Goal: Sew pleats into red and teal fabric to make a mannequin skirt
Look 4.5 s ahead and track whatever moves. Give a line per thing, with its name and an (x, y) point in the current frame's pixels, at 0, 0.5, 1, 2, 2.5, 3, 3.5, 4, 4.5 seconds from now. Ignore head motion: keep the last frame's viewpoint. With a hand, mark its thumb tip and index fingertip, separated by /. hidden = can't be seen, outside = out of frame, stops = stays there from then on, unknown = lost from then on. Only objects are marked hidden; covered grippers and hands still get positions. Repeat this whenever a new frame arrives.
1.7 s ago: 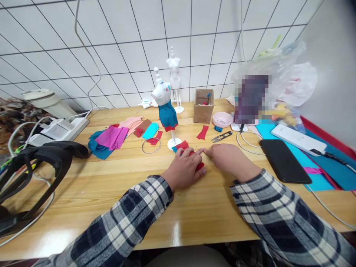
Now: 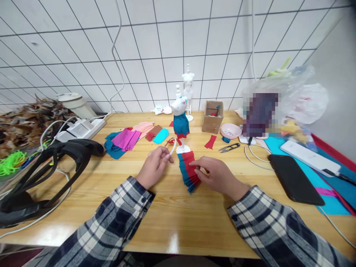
thin white tape roll: (170, 147) (185, 159) (188, 161) (185, 159) (181, 160) (182, 163) (185, 167) (180, 174) (156, 147)
left hand: (170, 155)/(170, 157) (186, 171)/(189, 165) (188, 176)/(196, 173) (182, 173)/(192, 172) (184, 173)/(188, 171) (185, 174)/(184, 177) (185, 175)/(184, 180) (184, 175)/(183, 183) (164, 152)/(164, 151)
right hand: (197, 170)/(190, 166) (193, 170)/(193, 161) (194, 174)/(191, 158) (194, 172)/(193, 164) (194, 170)/(195, 156) (194, 173)/(194, 173) (192, 176)/(192, 177) (190, 178)/(187, 180) (196, 167)/(196, 169)

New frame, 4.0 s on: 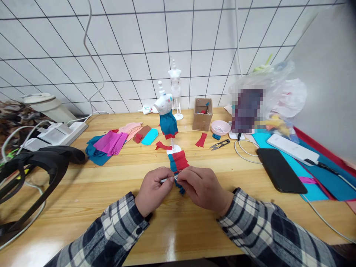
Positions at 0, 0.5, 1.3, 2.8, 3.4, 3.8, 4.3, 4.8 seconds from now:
thin white tape roll: (169, 178) (144, 150) (147, 158) stops
left hand: (174, 178)/(174, 187) (152, 155)/(153, 154) (182, 176)/(180, 182) (182, 177)/(182, 181) (175, 176)/(178, 180) (179, 177)/(182, 181) (179, 179)/(184, 180) (178, 180)/(184, 181)
right hand: (180, 182)/(177, 183) (186, 168)/(186, 170) (181, 174)/(183, 175) (182, 175)/(181, 178) (183, 178)/(176, 177) (182, 178)/(179, 177) (184, 173)/(185, 174) (198, 129)/(197, 127)

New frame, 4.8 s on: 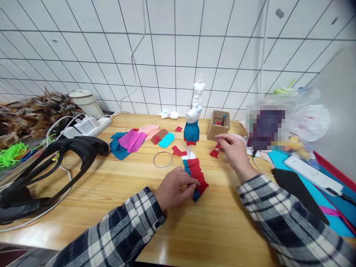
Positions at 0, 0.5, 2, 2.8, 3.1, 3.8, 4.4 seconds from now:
left hand: (195, 184)/(201, 186) (195, 184)/(199, 186) (193, 182)/(198, 185) (202, 184)/(198, 178) (218, 189)/(214, 182) (221, 194)/(215, 183) (220, 195)/(212, 183)
right hand: (217, 139)/(216, 137) (226, 122)/(224, 119) (199, 184)/(194, 176) (216, 169)/(214, 172) (218, 169)/(215, 170) (221, 170)/(218, 171) (226, 168)/(226, 170)

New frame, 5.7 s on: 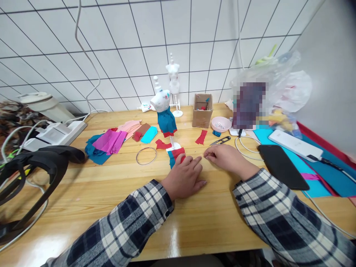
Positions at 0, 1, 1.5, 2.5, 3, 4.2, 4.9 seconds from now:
thin white tape roll: (146, 156) (146, 156) (178, 164) (171, 165) (171, 165) (140, 147) (144, 154)
left hand: (207, 183)/(200, 171) (147, 167)/(142, 160) (172, 178)/(172, 180) (175, 180)/(180, 178) (176, 178)/(179, 176) (147, 151)/(151, 149) (178, 169)/(179, 175)
right hand: (208, 156)/(205, 157) (207, 151)/(204, 153) (189, 168)/(180, 152) (182, 175)/(181, 166) (183, 176)/(183, 176) (185, 179)/(183, 181) (182, 171)/(184, 173)

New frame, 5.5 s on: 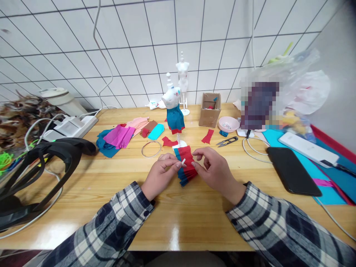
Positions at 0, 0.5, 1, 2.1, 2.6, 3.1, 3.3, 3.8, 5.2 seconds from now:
left hand: (182, 163)/(185, 169) (186, 173)/(191, 170) (186, 170)/(191, 170) (179, 166)/(181, 170) (179, 166)/(182, 169) (184, 170)/(185, 173) (183, 171)/(184, 175) (185, 173)/(188, 175) (178, 162)/(182, 163)
right hand: (193, 164)/(193, 156) (191, 169)/(188, 169) (191, 169)/(188, 168) (188, 171)/(179, 167) (188, 172)/(180, 166) (189, 172)/(186, 169) (189, 172)/(187, 172) (191, 167)/(191, 169) (215, 105)/(214, 105)

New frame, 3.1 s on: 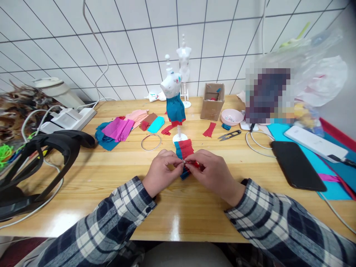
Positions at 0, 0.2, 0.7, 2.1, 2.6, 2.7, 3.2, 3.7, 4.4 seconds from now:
left hand: (183, 163)/(185, 166) (183, 164)/(184, 168) (184, 166)/(188, 168) (178, 155)/(182, 157) (174, 154)/(178, 157) (173, 154)/(178, 157) (174, 155)/(178, 159) (183, 167)/(183, 172) (200, 170)/(195, 166)
right hand: (189, 165)/(186, 163) (189, 166)/(187, 166) (191, 161)/(192, 163) (218, 96)/(217, 96) (221, 101)/(221, 101) (221, 102)/(221, 103) (220, 122)/(217, 122) (184, 167)/(180, 164) (211, 149)/(210, 147)

